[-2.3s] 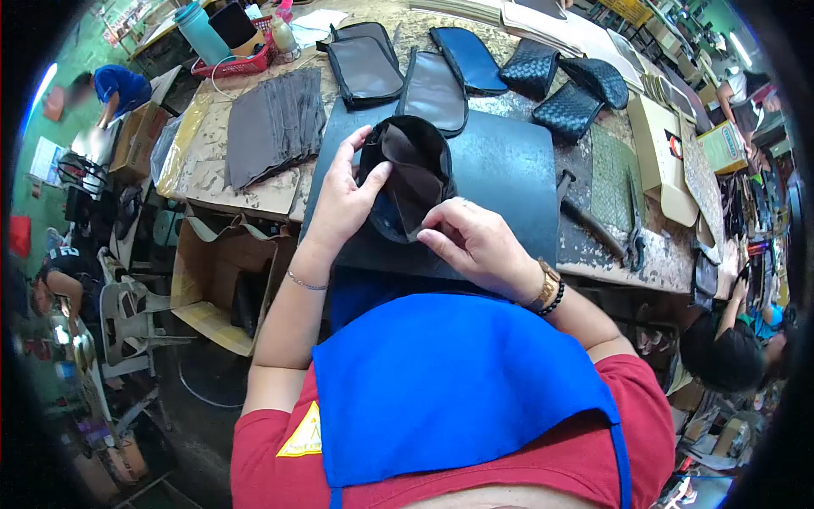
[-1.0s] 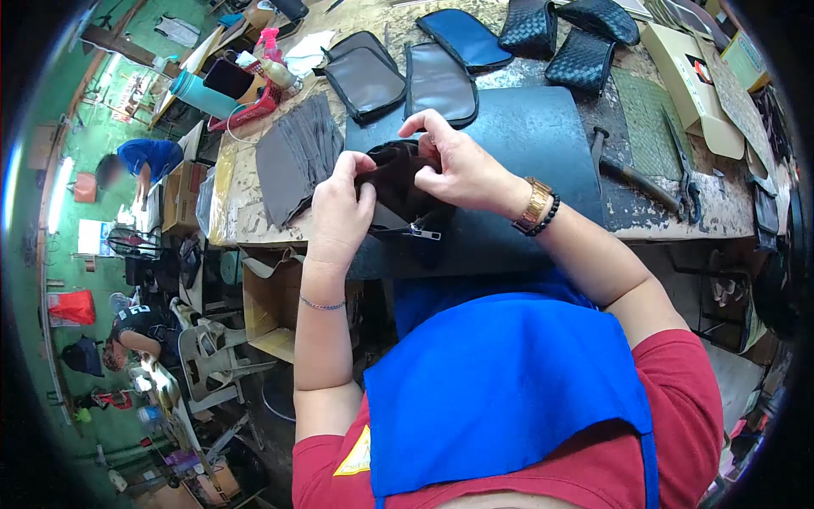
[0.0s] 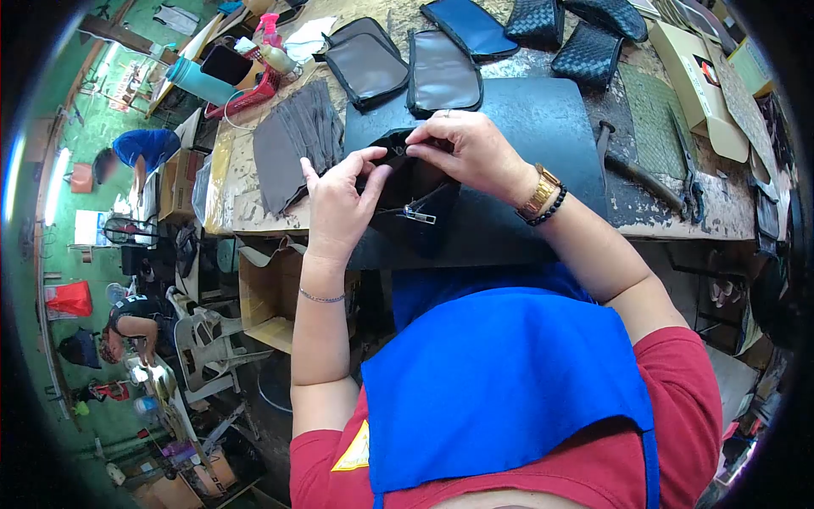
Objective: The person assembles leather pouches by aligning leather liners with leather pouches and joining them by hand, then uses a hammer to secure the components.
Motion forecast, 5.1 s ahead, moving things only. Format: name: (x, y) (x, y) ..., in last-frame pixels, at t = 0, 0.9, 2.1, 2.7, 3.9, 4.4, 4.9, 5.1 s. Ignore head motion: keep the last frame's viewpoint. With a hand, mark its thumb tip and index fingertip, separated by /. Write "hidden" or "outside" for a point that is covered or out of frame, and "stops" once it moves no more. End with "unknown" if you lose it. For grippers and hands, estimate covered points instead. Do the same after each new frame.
black woven leather zip pouch: (413, 193) (406, 189) (411, 186) (412, 209) (414, 183) (381, 173) (379, 178) (380, 179)
brown pouch liner: (407, 181) (402, 174) (406, 170) (410, 196) (413, 176) (382, 161) (378, 164) (376, 165)
left hand: (388, 171)/(383, 163) (374, 150)/(371, 154) (387, 141)/(383, 138) (396, 146)/(393, 141) (391, 143)/(386, 150) (356, 141)/(366, 127) (374, 152)/(375, 148) (373, 149)/(368, 149)
right hand: (416, 156)/(419, 141) (404, 138)/(412, 132) (416, 138)/(427, 131) (417, 143)/(428, 136) (411, 131)/(411, 123) (402, 138)/(411, 137) (409, 135)/(417, 135) (409, 135)/(418, 134)

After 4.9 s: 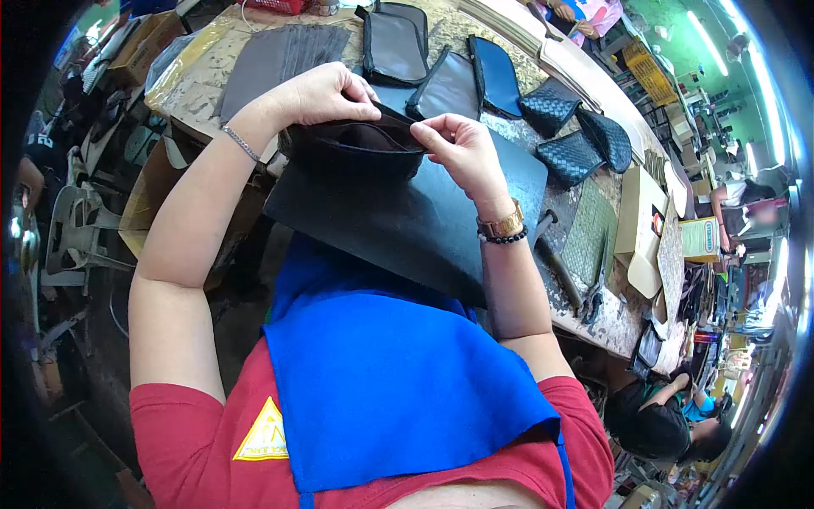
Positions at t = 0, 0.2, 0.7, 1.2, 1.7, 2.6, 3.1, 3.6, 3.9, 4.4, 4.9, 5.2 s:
black woven leather zip pouch: (359, 146) (359, 148) (364, 149) (367, 152) (381, 177) (380, 176) (376, 178) (375, 181) (375, 186) (377, 190) (377, 192) (387, 199)
brown pouch liner: (366, 134) (365, 134) (375, 134) (377, 141) (382, 173) (384, 172) (380, 171) (379, 174) (378, 179) (380, 184) (379, 187) (388, 196)
left hand: (373, 121)/(372, 118) (375, 118)/(367, 115) (378, 106)/(370, 100) (382, 123)/(371, 120) (389, 151)/(377, 144) (386, 140)/(379, 133) (370, 135)/(364, 129) (368, 134)/(363, 129) (365, 135)/(360, 130) (369, 132)/(363, 115) (354, 145)/(353, 136) (364, 148)/(365, 137)
right hand: (413, 127)/(414, 132) (413, 128)/(415, 131) (417, 132)/(417, 133) (420, 140)/(422, 140) (414, 170)/(421, 172) (419, 160)/(419, 157) (409, 160)/(413, 159) (406, 152)/(406, 149) (399, 151)/(400, 147) (386, 144)/(390, 137) stops

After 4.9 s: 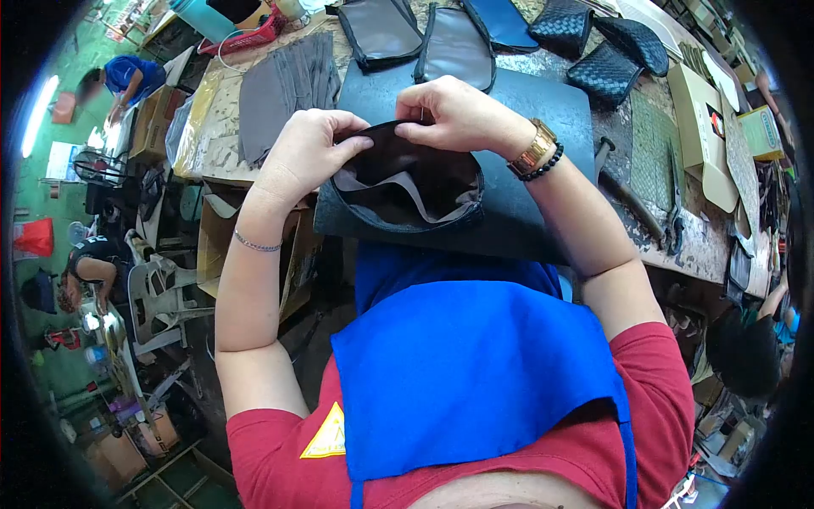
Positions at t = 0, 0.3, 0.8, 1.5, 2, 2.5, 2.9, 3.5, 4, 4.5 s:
black woven leather zip pouch: (408, 179) (419, 184) (416, 101) (399, 151) (398, 152) (408, 154) (405, 162) (412, 159) (415, 160) (416, 169)
brown pouch liner: (408, 174) (419, 182) (413, 95) (388, 147) (389, 149) (391, 148) (393, 160) (405, 155) (408, 156) (414, 169)
left hand: (366, 144)/(364, 135) (376, 143)/(374, 132) (388, 142)/(346, 95) (361, 152)/(346, 106) (356, 141)/(345, 102) (356, 145)/(344, 101) (362, 139)/(350, 100) (372, 129)/(379, 84) (377, 136)/(382, 88) (403, 123)/(401, 90)
right hand: (398, 134)/(402, 122) (397, 134)/(402, 125) (466, 86)/(471, 54) (376, 118)/(373, 98) (396, 142)/(399, 134) (391, 117)/(396, 111) (390, 123)/(397, 117) (427, 117)/(430, 115) (424, 114)/(432, 110) (427, 123)/(437, 114)

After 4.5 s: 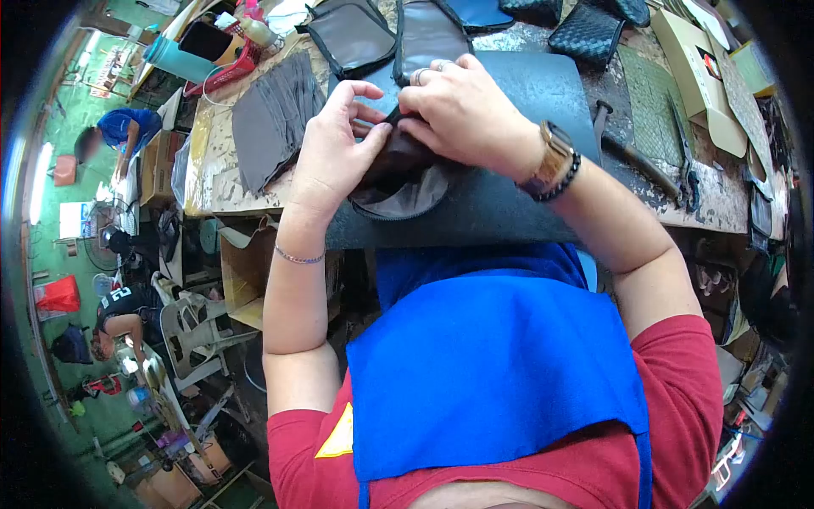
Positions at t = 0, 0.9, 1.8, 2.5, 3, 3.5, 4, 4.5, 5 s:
black woven leather zip pouch: (407, 172) (422, 168) (439, 173) (439, 178) (443, 171) (443, 172) (440, 166) (454, 170) (455, 178)
brown pouch liner: (404, 172) (421, 168) (438, 171) (438, 175) (442, 168) (444, 169) (441, 165) (454, 170) (455, 178)
left hand: (384, 129)/(376, 96) (380, 152)/(369, 115) (395, 153)/(387, 104) (409, 129)/(403, 91) (418, 121)/(422, 79) (422, 119)/(428, 82) (431, 106)/(427, 77) (440, 109)/(443, 77) (445, 115)/(448, 79)
right hand: (408, 124)/(416, 112) (423, 121)/(437, 114) (431, 112)/(438, 100) (435, 114)/(444, 101) (453, 103)/(462, 93) (457, 103)/(465, 94) (479, 104)/(485, 78) (475, 94)/(469, 76) (472, 108)/(462, 77)

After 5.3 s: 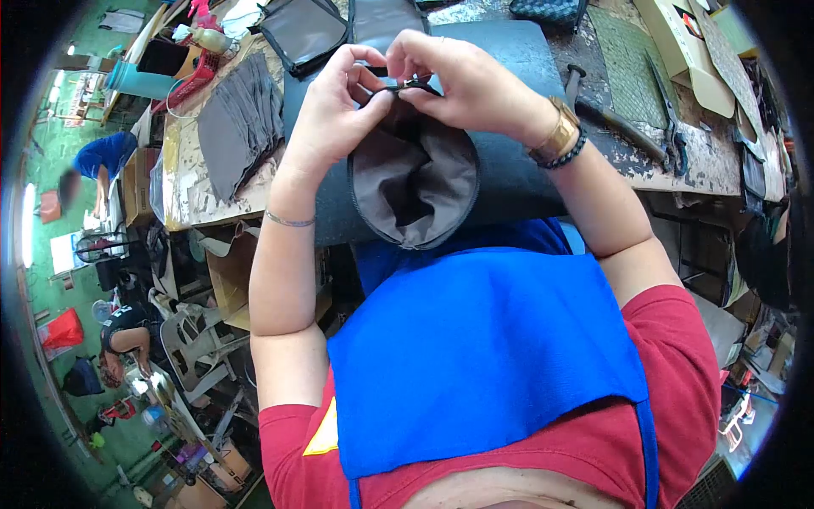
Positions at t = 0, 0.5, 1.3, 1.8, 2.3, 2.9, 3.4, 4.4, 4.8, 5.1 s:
black woven leather zip pouch: (413, 171) (403, 160) (409, 171) (410, 170) (409, 176) (403, 182) (381, 165) (320, 155) (313, 166) (338, 202)
brown pouch liner: (413, 171) (404, 159) (411, 170) (410, 170) (412, 175) (413, 176) (390, 159) (315, 139) (311, 149) (311, 153)
left hand: (389, 95)/(382, 65) (354, 98)/(351, 77) (368, 93)/(379, 101) (373, 105)/(383, 106) (377, 101)/(384, 106) (380, 117)/(377, 101) (331, 112)/(328, 100) (373, 211)/(351, 185) (359, 204)/(348, 203) (236, 196)/(254, 139)
right hand: (409, 94)/(396, 67) (414, 89)/(410, 60) (399, 97)/(393, 87) (412, 104)/(402, 98) (400, 106)/(396, 95) (400, 101)/(399, 88) (417, 111)/(420, 100) (381, 182)/(372, 167) (373, 202)/(367, 186) (401, 156)/(411, 153)

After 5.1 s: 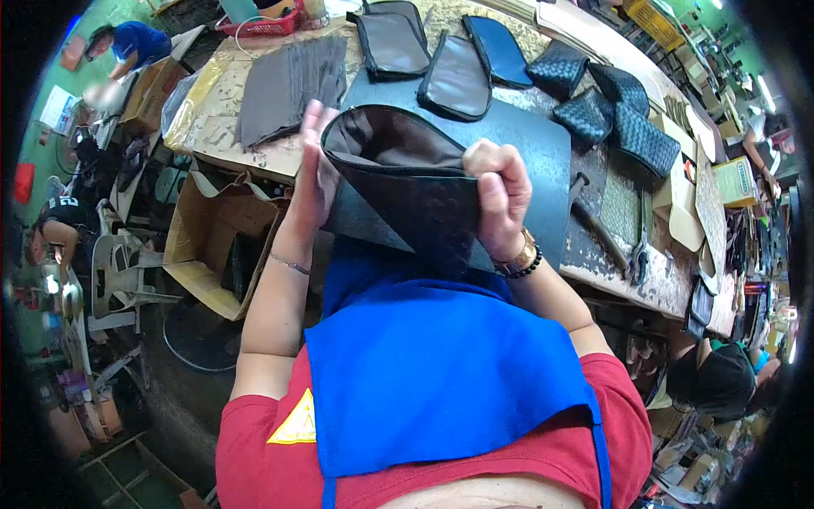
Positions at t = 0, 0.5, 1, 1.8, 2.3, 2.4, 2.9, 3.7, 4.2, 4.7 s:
black woven leather zip pouch: (410, 185) (399, 102) (406, 102) (246, 239) stops
brown pouch liner: (392, 140) (413, 77) (423, 89) hidden hidden hidden hidden hidden hidden hidden
blue pouch liner: (497, 51) (497, 51) (497, 51) (497, 51) (503, 37) (506, 38) stops
black woven leather zip pouch: (557, 69) (557, 69) (557, 69) (557, 69) (557, 69) (557, 69) (554, 67) (442, 154) (428, 168) (428, 166)
left hand: (302, 136)/(329, 103) (367, 136)/(361, 112) (392, 147)/(389, 110) (180, 271)/(171, 274) (297, 173)/(285, 149) (338, 179)/(330, 151) (473, 132)/(477, 106) (409, 115)/(416, 86) (391, 110)/(395, 94) (387, 129)/(400, 116)
right hand: (467, 177)/(474, 178) (415, 147)/(435, 84) (421, 128)/(407, 118) (436, 111)/(445, 91) (505, 63)/(514, 62) (514, 59)/(521, 60) (555, 65)/(563, 62) (449, 107)/(453, 77) (421, 120)/(419, 110) (426, 122)/(424, 117)

